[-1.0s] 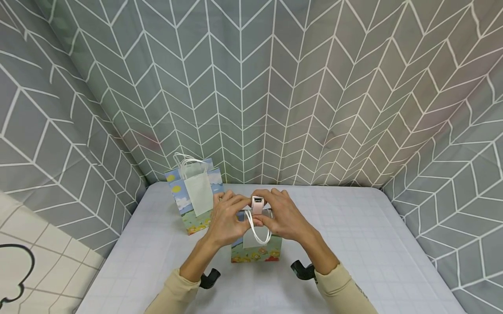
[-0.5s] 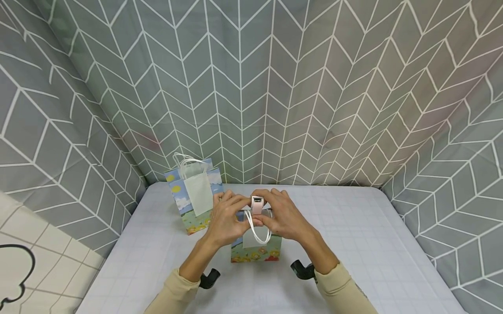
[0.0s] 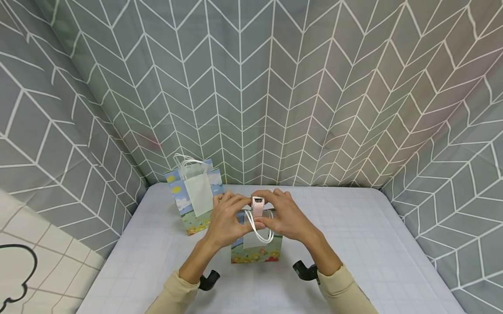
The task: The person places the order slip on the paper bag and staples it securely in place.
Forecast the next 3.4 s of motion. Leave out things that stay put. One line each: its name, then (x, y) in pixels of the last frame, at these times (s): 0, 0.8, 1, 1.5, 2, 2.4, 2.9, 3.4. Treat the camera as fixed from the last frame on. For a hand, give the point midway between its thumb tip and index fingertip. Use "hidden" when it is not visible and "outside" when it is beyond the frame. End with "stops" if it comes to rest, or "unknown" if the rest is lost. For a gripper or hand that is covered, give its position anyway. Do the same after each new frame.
colorful paper bag with white order slip: (256, 238) (256, 239) (256, 239) (254, 237) (253, 234) (253, 222) (249, 211) (249, 207)
small pink stapler: (258, 206) (270, 196) (282, 193) (310, 208) (322, 231) (325, 234) stops
left hand: (258, 216) (248, 212) (243, 214) (235, 221) (231, 226) (231, 217) (228, 205) (228, 200)
right hand: (251, 211) (264, 198) (277, 194) (305, 211) (318, 232) (320, 237) (322, 240) (325, 234)

